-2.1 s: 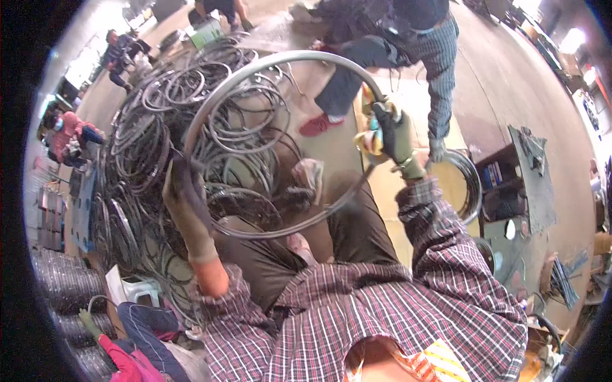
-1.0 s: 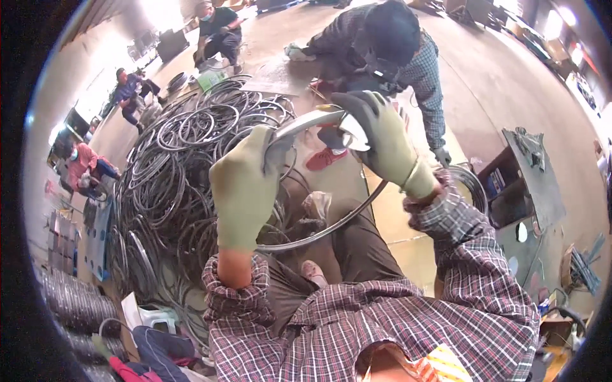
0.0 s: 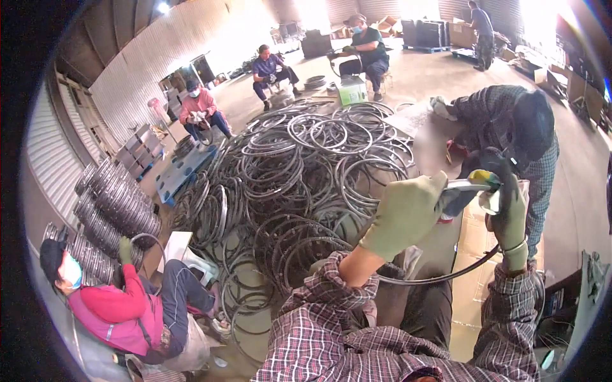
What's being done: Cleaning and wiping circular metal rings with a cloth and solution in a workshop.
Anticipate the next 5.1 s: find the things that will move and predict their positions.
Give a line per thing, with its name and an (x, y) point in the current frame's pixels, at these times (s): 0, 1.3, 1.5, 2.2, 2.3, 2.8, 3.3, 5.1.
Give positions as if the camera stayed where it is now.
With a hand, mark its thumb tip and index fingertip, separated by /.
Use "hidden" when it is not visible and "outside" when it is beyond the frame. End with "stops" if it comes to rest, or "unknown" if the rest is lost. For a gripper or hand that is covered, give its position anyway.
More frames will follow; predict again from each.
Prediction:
grey metal ring: (432, 232) (437, 236) (435, 237) (438, 239) (438, 237) (439, 232) (449, 240) (435, 237)
multicoloured cloth: (486, 189) (483, 244) (505, 203) (501, 205) (486, 243) (491, 231) (502, 224) (489, 192)
left hand: (446, 194)/(433, 188) (453, 199)/(441, 192) (440, 200)/(428, 193) (452, 211)/(440, 202) (445, 209)/(433, 202) (436, 193)/(426, 191) (425, 195)/(420, 188) (355, 178)/(354, 161)
right hand: (494, 195)/(505, 166) (509, 234)/(507, 228) (501, 210)/(505, 199) (501, 217)/(508, 203) (502, 229)/(503, 222) (490, 230)/(494, 224) (493, 222)/(501, 210) (493, 213)/(501, 206)

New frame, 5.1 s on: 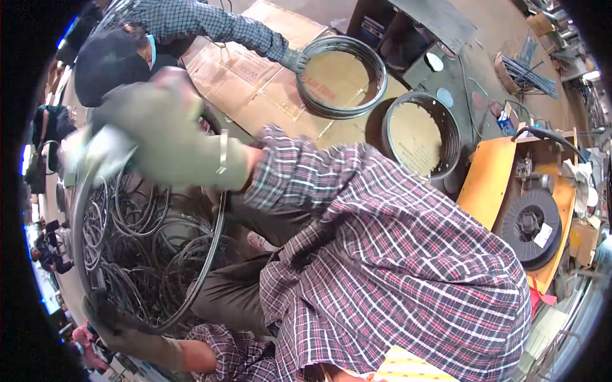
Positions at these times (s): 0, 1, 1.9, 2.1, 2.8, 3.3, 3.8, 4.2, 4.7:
grey metal ring: (150, 224) (149, 234) (148, 225) (150, 237) (147, 266) (158, 225) (153, 228) (151, 257) (150, 262)
multicoloured cloth: (100, 148) (114, 138) (204, 143) (195, 146) (127, 189) (200, 151) (201, 147) (99, 177) (103, 187)
left hand: (100, 303)/(88, 294) (101, 309)/(89, 300) (102, 299)/(94, 289) (108, 313)/(106, 306) (110, 280)/(98, 278) (103, 270)/(83, 258) (110, 301)/(90, 294) (101, 309)/(92, 296) (106, 305)/(96, 298)
right hand: (132, 137)/(130, 118) (138, 151)/(130, 128) (205, 127)/(200, 120) (199, 133)/(194, 125) (134, 191)/(95, 174) (190, 142)/(187, 125) (197, 147)/(194, 126) (139, 161)/(95, 160) (133, 171)/(95, 168)

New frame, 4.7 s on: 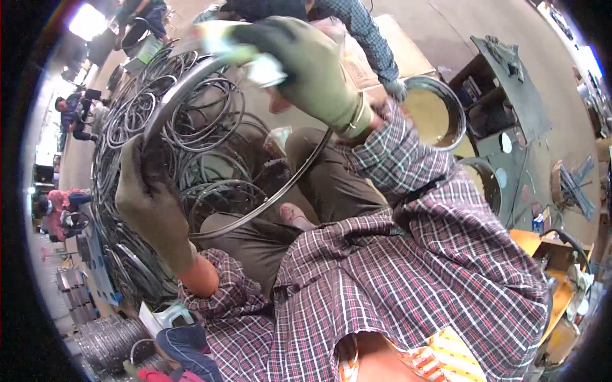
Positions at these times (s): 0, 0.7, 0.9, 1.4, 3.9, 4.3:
grey metal ring: (239, 143) (252, 127) (245, 140) (225, 139) (251, 116) (384, 80)
multicoloured cloth: (244, 55) (325, 93) (236, 61) (307, 88) (354, 176) (398, 193)
left hand: (149, 150)/(141, 136) (160, 133)/(149, 120) (154, 146)/(144, 130) (133, 179)/(131, 170) (134, 116)/(127, 98) (272, 8)/outside
right hand: (277, 68)/(259, 34) (333, 88)/(332, 80) (280, 59)/(232, 29) (317, 83)/(319, 73) (330, 153)/(338, 153) (402, 164)/(400, 149)

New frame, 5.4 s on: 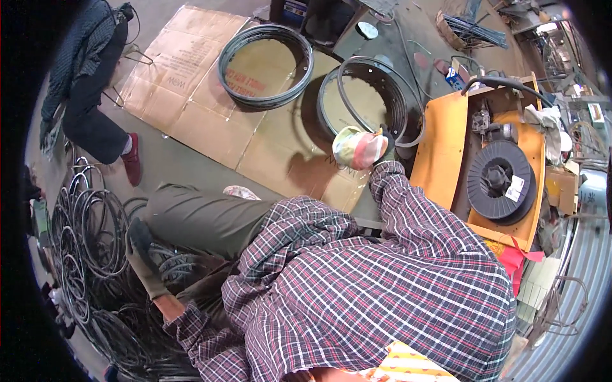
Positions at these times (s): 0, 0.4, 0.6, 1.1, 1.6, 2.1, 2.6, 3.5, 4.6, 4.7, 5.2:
grey metal ring: (381, 101) (374, 105) (368, 107) (357, 109) (365, 109) (361, 109) (365, 107) (366, 105) hidden hidden hidden
multicoloured cloth: (358, 148) (352, 150) (342, 152) (340, 170) (380, 157) (380, 159) (381, 155) hidden (163, 163) (163, 164) (166, 171)
left hand: (133, 233)/(134, 222) (139, 243)/(132, 230) (135, 244)/(132, 232) (137, 242)/(138, 231) (135, 249)/(135, 239) (136, 255)/(135, 244) (140, 250)/(136, 237) (147, 290)/(141, 280) (234, 280)/(235, 278) (233, 282)/(234, 280) (221, 291)/(216, 285)
right hand: (370, 137)/(370, 137) (364, 137)/(361, 137) (365, 137)/(360, 136) (350, 151)/(348, 152) (351, 153)/(353, 148) (349, 149)/(350, 147) (347, 144)/(349, 143) (351, 142)/(354, 133) (162, 166)/(149, 156) (162, 168)/(149, 157) (160, 172)/(146, 161)

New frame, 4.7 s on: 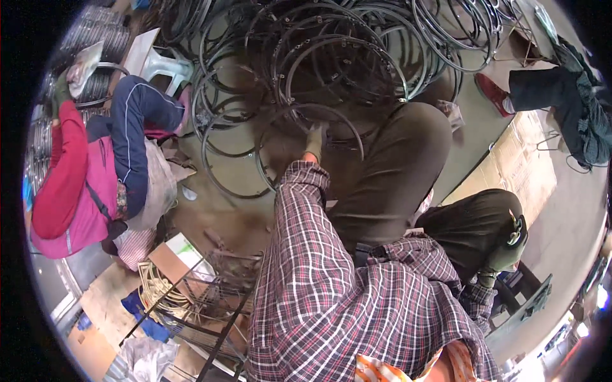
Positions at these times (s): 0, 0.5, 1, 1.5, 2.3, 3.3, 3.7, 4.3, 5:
multicoloured cloth: (514, 229) (512, 231) (512, 237) (505, 229) (523, 136) (520, 147) (515, 143) (546, 133) (514, 111)
grey metal ring: (310, 153) (313, 158) (297, 169) (264, 136) (566, 165) (520, 116) (512, 116) (497, 129) (497, 130)
left hand: (328, 123)/(326, 122) (334, 115)/(341, 112) (273, 128)/(282, 121) (206, 102)/(218, 99) (519, 13)/(535, 51) (480, 36)/(478, 42) (477, 39)/(479, 38) (483, 93)/(481, 84) (476, 122)/(476, 118)
right hand: (515, 229)/(523, 220) (515, 229)/(524, 220) (510, 231)/(519, 224) (504, 227)/(511, 219) (510, 131)/(539, 116) (548, 140)/(543, 133) (539, 134)/(538, 128) (542, 140)/(553, 135) (513, 117)/(519, 103)

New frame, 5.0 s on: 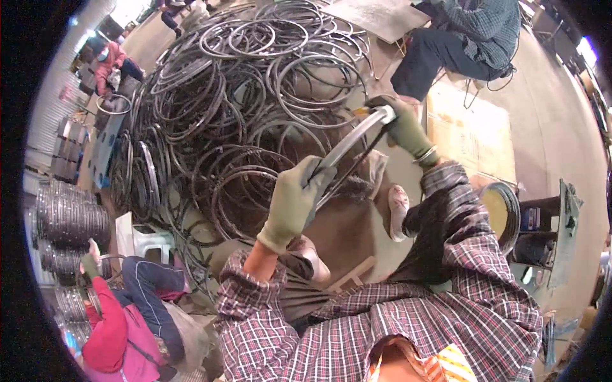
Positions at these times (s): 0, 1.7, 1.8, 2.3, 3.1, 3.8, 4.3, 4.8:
multicoloured cloth: (379, 115) (348, 153) (357, 143) (385, 118) (370, 135) (358, 130) (362, 137) (362, 127)
grey metal ring: (344, 162) (339, 172) (341, 166) (356, 154) (353, 170) (349, 171) (353, 174) (331, 164)
left hand: (330, 171)/(331, 166) (340, 173)/(334, 162) (333, 165)/(327, 163) (329, 161)/(328, 163) (345, 170)/(346, 162) (347, 164)/(346, 162) (342, 178)/(345, 165) (307, 181)/(315, 189)
right hand: (384, 120)/(376, 105) (357, 165)/(348, 145) (363, 155)/(354, 136) (379, 125)/(377, 110) (373, 132)/(367, 118) (364, 139)/(353, 123) (365, 145)/(355, 130) (367, 126)/(361, 109)

